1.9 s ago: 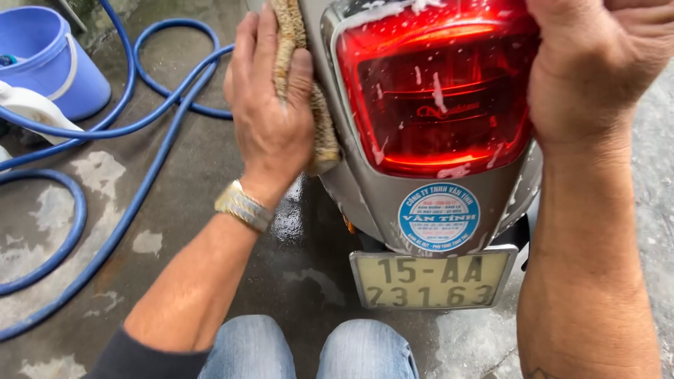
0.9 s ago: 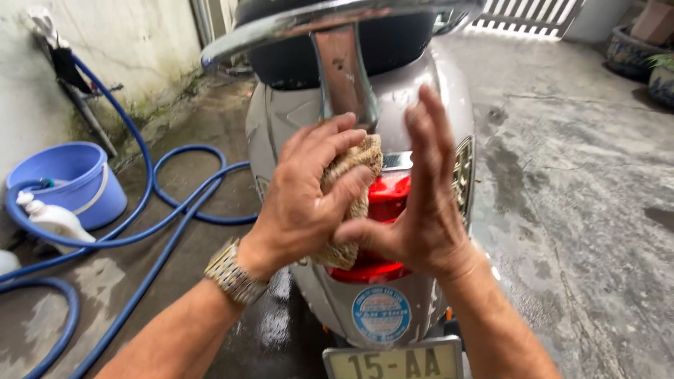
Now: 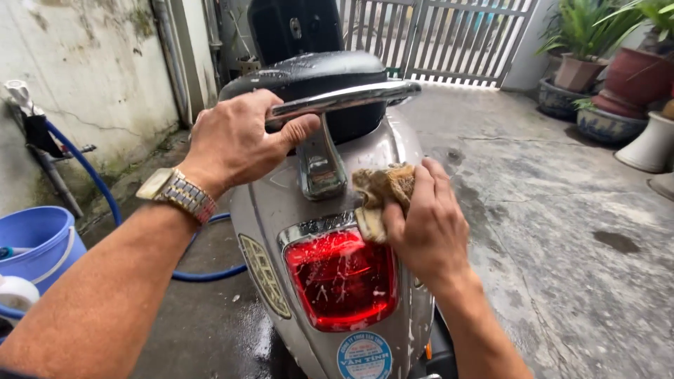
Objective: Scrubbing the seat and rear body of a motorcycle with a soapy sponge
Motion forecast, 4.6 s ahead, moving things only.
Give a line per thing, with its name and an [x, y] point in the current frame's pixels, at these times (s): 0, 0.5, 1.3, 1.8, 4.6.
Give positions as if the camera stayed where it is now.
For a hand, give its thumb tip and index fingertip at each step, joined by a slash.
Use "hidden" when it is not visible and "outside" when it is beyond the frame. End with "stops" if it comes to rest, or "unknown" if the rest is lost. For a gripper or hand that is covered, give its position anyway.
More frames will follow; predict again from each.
tan cloth sponge: [383, 198] [357, 213] [380, 176] [389, 169] [455, 331]
left hand: [321, 124]/[286, 119] [331, 117]/[281, 134] [336, 122]/[313, 118] [350, 148]/[301, 127] [331, 139]/[285, 140]
right hand: [386, 212]/[408, 176] [353, 214]/[375, 177] [376, 191]/[394, 167] [372, 180]/[387, 176] [438, 320]/[463, 317]

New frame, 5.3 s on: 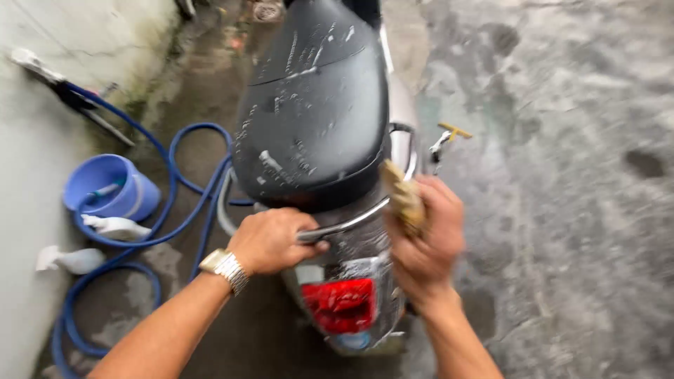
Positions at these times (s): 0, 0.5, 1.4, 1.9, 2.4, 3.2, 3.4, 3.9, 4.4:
tan cloth sponge: [403, 199] [364, 126] [302, 119] [282, 113] [309, 105] [326, 101] [319, 59] [312, 63] [337, 7]
left hand: [329, 260]/[314, 247] [334, 257]/[319, 247] [293, 133]/[288, 123] [291, 91]/[308, 87] [295, 86]/[284, 55] [340, 103]/[352, 75] [344, 65]/[339, 46] [330, 61]/[342, 48] outside/[357, 10]
right hand: [391, 210]/[416, 189] [368, 135]/[378, 123] [294, 112]/[317, 113] [284, 84]/[308, 85] [350, 120]/[368, 122] [384, 94]/[402, 127] [385, 104]/[405, 127] [356, 66]/[390, 79] [359, 51]/[388, 50]

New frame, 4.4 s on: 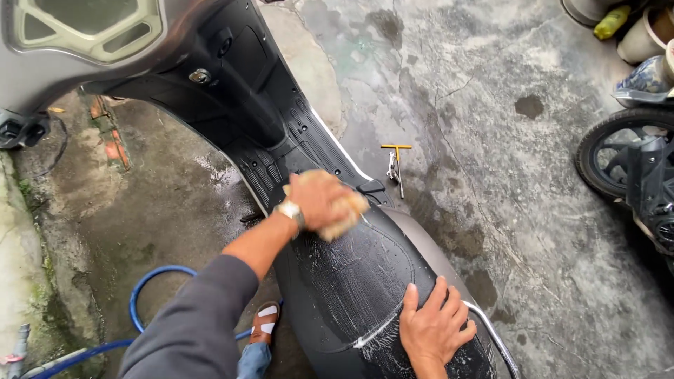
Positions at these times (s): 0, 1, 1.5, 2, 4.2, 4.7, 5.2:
tan cloth sponge: [335, 211] [329, 188] [380, 239] [398, 320] [298, 248] [309, 311] [292, 300]
left hand: [351, 206]/[350, 195] [361, 204]/[358, 192] [391, 252]/[398, 227] [415, 333]/[409, 300] [307, 249]/[275, 233] [317, 313]/[286, 294] [286, 301]/[272, 294]
right hand: [413, 285]/[442, 278] [413, 279]/[443, 272] [413, 282]/[443, 272] [445, 314]/[460, 298] unknown

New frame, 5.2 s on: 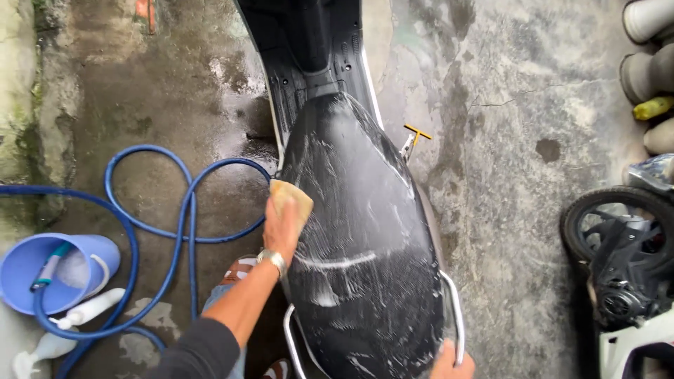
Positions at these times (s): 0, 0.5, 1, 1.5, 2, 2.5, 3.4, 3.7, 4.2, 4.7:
tan cloth sponge: [291, 206] [324, 305] [345, 349] [372, 330] [412, 297] [425, 242] [453, 356] outside [457, 360] [445, 317]
left hand: [289, 202]/[271, 196] [327, 316]/[296, 289] [360, 358]/[324, 321] [398, 343]/[385, 307] [424, 317]/[432, 278] [441, 257]/[447, 231] [461, 368]/[457, 340] outside/[513, 363] [462, 321]/[424, 292] [447, 306]/[417, 279]
right hand: [449, 342]/[454, 353] [448, 347]/[451, 352] [443, 344]/[452, 347] [446, 348]/[451, 349] [462, 363]/[460, 354] [449, 349]/[452, 348] [461, 355]/[453, 337] outside/[504, 355] [472, 347]/[468, 313] [441, 317]/[456, 295]

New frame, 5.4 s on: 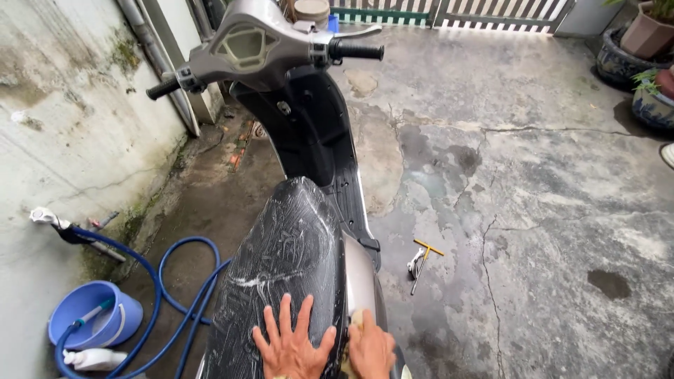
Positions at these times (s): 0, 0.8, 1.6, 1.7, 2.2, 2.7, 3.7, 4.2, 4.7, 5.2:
tan cloth sponge: [356, 335] [361, 344] outside outside outside outside [202, 368] [177, 318] [184, 368] [187, 361]
left hand: [331, 331]/[308, 297] [327, 325]/[309, 295] [318, 324]/[306, 296] [318, 324]/[306, 296] outside/[288, 365] outside [223, 355]/[210, 320] [183, 320]/[192, 312] [188, 362]/[196, 349] [187, 357]/[191, 346]
right hand: [355, 325]/[364, 313] [354, 331]/[369, 317] [345, 373]/[369, 356] outside/[372, 371] outside outside [248, 327]/[292, 299] [250, 317]/[287, 290] stops

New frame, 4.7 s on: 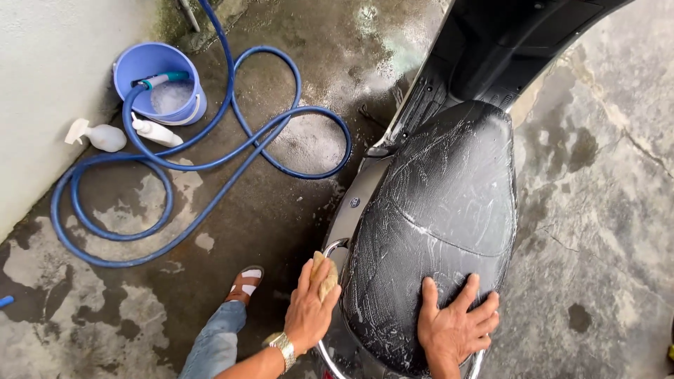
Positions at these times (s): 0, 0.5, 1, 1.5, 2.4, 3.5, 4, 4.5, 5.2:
tan cloth sponge: [323, 276] [324, 267] [320, 344] outside [376, 311] [374, 287] [384, 256] [381, 283] [390, 287]
left hand: [339, 281]/[331, 257] [332, 270]/[324, 248] [329, 346]/[309, 322] [354, 378]/[326, 357] [399, 319]/[402, 284] [402, 300]/[407, 263] [398, 272]/[405, 240] [403, 298]/[401, 263] [425, 304]/[421, 267]
right hand: [428, 287]/[476, 283] [428, 284]/[474, 281] [431, 299]/[475, 293] [431, 304]/[473, 298] [433, 296]/[474, 289] [438, 287]/[476, 282] [439, 285]/[476, 281] [440, 288]/[474, 283] [460, 282]/[495, 266]

